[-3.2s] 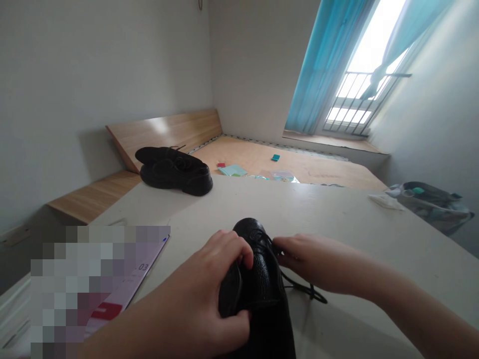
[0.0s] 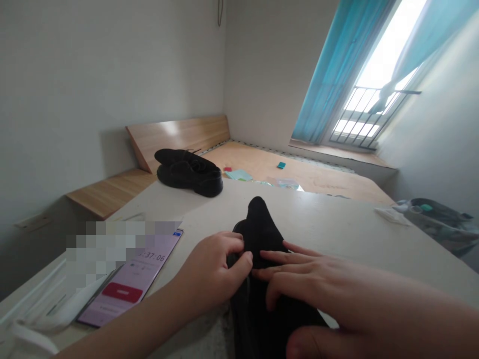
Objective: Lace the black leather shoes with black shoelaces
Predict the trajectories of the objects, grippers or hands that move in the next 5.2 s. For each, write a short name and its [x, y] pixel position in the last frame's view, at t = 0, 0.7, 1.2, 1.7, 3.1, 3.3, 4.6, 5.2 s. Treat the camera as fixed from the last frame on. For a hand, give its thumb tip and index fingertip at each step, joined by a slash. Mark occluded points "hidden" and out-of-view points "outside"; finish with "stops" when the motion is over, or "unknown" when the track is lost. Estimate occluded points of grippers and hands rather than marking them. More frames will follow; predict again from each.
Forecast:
black insole: [273, 274] [282, 293] stops
black shoelace: [289, 260] [289, 260] [297, 268] [305, 277] [284, 207] [297, 195] [260, 253] [258, 254]
left hand: [253, 251]/[240, 275] [257, 243]/[261, 257] [263, 247]/[258, 262] [262, 247]/[259, 261] [255, 246]/[256, 259] [255, 247]/[254, 260] [248, 242]/[248, 265] [258, 248]/[254, 259]
right hand: outside/[267, 318] [285, 267]/[269, 266] [308, 290]/[268, 240] [283, 261]/[274, 261] [290, 204]/[289, 206] [309, 190]/[315, 194] [291, 273]/[263, 275] [270, 269]/[258, 280]

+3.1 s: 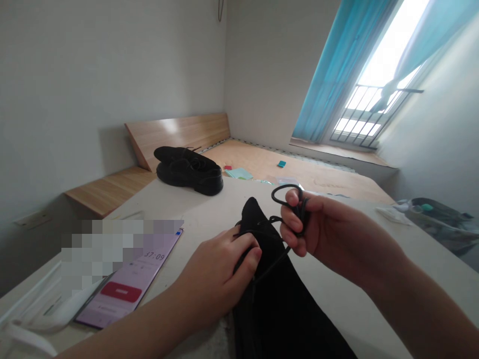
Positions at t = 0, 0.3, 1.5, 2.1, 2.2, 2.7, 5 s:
black leather shoe: [245, 307] [245, 307] [246, 309] [246, 311] [245, 313] [247, 321] [248, 338]
black shoelace: [292, 207] [306, 195] [265, 256] [262, 256] [263, 261] [252, 259] [262, 265]
left hand: [258, 247]/[260, 260] [259, 249]/[258, 262] [252, 244]/[252, 268] [262, 250]/[258, 261] [269, 259]/[258, 262] [259, 269]/[260, 232] [269, 285]/[273, 279]
right hand: [297, 204]/[297, 206] [318, 189]/[325, 194] [297, 277]/[269, 280] [275, 273]/[263, 284] [273, 269]/[259, 274] [273, 250]/[267, 266] unknown

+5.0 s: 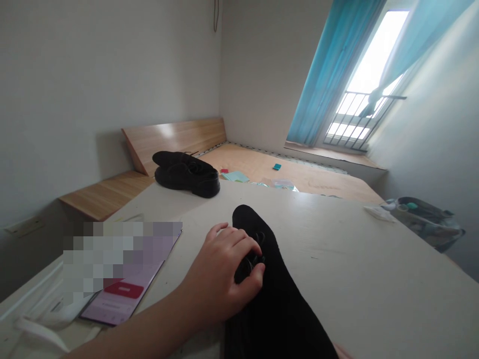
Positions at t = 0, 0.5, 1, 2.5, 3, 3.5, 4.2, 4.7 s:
black leather shoe: [243, 319] [269, 265] [207, 216] [173, 199] stops
black leather shoe: [188, 179] [188, 179] [188, 179] hidden [263, 238] [256, 287] [248, 275] [241, 275]
black insole: [278, 289] [269, 227] [216, 195] [168, 174] stops
black insole: [181, 161] [181, 161] [181, 161] hidden [259, 212] [277, 259] [265, 243] [265, 243]
black shoelace: [254, 254] [249, 233] [204, 198] [166, 179] [166, 179] [166, 179] hidden hidden
black shoelace: [187, 158] [187, 158] [187, 158] hidden [253, 206] [273, 264] [323, 185] [297, 256]
left hand: [258, 265]/[261, 261] [244, 260]/[255, 240] [241, 275]/[257, 252] [230, 269]/[245, 248] [239, 260]/[248, 227] [255, 266]/[257, 241] [252, 263]/[261, 235] [236, 233]/[241, 236]

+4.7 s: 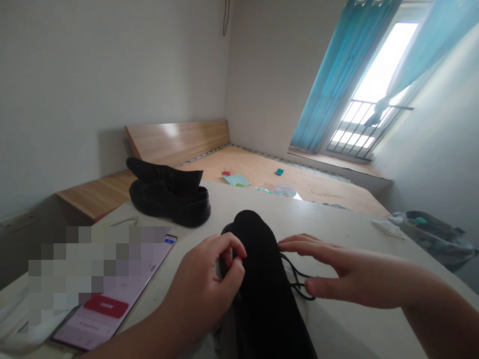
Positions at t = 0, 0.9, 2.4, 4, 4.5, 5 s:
black leather shoe: [239, 304] outside outside outside outside [249, 347]
black insole: [269, 284] [300, 267] hidden hidden hidden hidden
left hand: [237, 260]/[241, 263] [270, 283]/[272, 279] [205, 294]/[248, 268] [218, 307]/[259, 271] [216, 300]/[259, 271] [214, 296]/[248, 288]
right hand: [293, 280]/[275, 249] [280, 255]/[290, 257] unknown

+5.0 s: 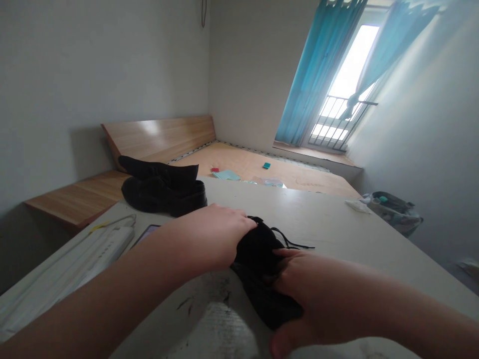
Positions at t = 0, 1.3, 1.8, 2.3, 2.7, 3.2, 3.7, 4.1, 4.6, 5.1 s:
black shoelace: [288, 242] [288, 242] [288, 242] [279, 242] [273, 209] [254, 171] [248, 163] [235, 163] [272, 209] [275, 214]

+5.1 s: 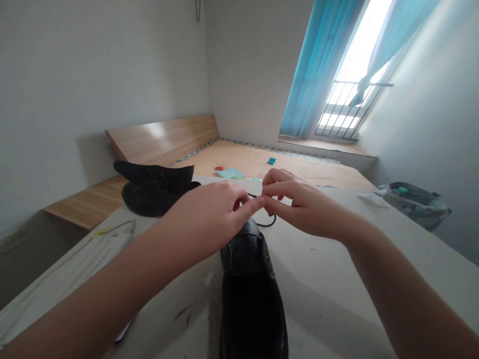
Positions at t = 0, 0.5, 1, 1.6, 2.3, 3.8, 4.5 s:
black shoelace: [268, 222] [272, 233] [270, 236] [287, 240] [283, 251] [302, 255] [289, 270]
left hand: [264, 201]/[243, 221] [254, 195]/[243, 216] [256, 209]/[244, 228] [256, 248]/[252, 256] [259, 244]/[257, 252] [261, 243]/[257, 251] [258, 238]/[256, 242]
right hand: [258, 200]/[272, 217] [265, 204]/[272, 219] [255, 217]/[267, 229] [270, 239]/[285, 244] [282, 253]/[283, 270] [274, 253]/[284, 259] [274, 256]/[282, 258]

